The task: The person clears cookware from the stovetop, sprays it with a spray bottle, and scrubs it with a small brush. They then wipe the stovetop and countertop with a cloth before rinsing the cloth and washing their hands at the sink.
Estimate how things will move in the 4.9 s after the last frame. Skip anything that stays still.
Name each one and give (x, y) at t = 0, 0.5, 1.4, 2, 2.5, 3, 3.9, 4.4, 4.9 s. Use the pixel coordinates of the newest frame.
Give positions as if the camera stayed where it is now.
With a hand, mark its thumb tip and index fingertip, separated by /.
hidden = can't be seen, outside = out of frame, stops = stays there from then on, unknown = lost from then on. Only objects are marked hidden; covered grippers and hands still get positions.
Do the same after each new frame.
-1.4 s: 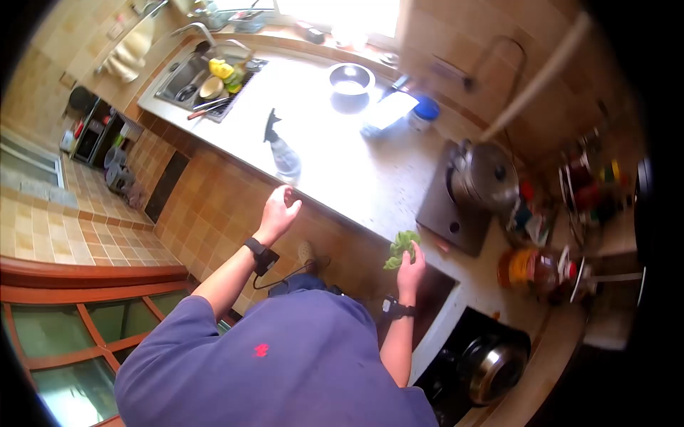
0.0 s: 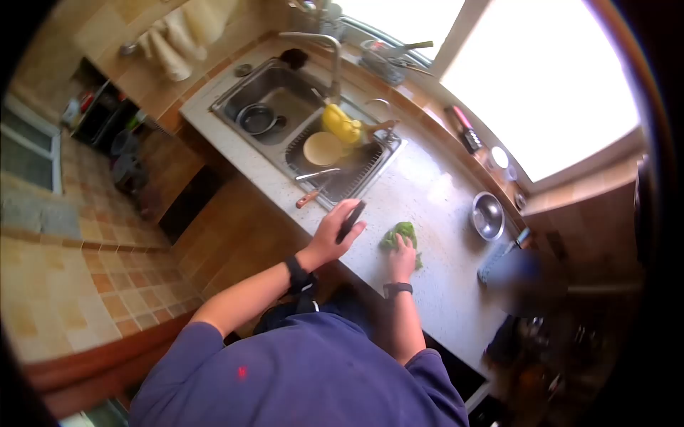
green cloth: (401, 239) (393, 247) (385, 230) (385, 230) (389, 223) (315, 121) (337, 138) (322, 120) (273, 101)
clear spray bottle with black trigger: (346, 224) (421, 175) stops
left hand: (360, 223)/(360, 204) (380, 192)/(385, 171) (285, 75)/(291, 82) (297, 72)/(305, 78) (280, 81)/(287, 89) (295, 104)/(303, 113) (335, 131)/(345, 133) (318, 117)/(328, 116) (268, 92)/(280, 93)
right hand: (393, 251)/(397, 235) (380, 252)/(390, 240) (289, 79)/(300, 77) (292, 62)/(292, 65) (394, 226)/(413, 235) (311, 128)/(327, 123) (362, 131)/(360, 132) (365, 116)/(371, 122) (276, 109)/(281, 112)

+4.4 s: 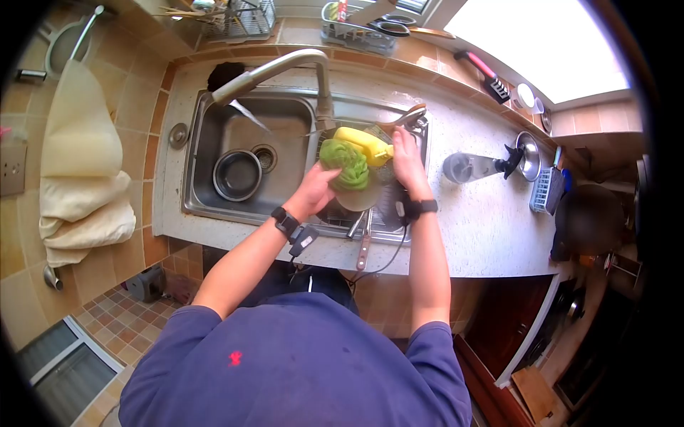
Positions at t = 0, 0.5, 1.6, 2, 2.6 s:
green cloth: (345, 164) (275, 191) (253, 183) (257, 150) (265, 138)
left hand: (341, 168)/(347, 153) (264, 191)/(275, 174) (237, 196)/(239, 168) (247, 136)/(251, 140) (258, 120)/(268, 130)
right hand: (398, 133)/(398, 128) (293, 206)/(296, 198) (280, 163)/(270, 170) (264, 137)/(262, 135) (267, 123)/(267, 124)

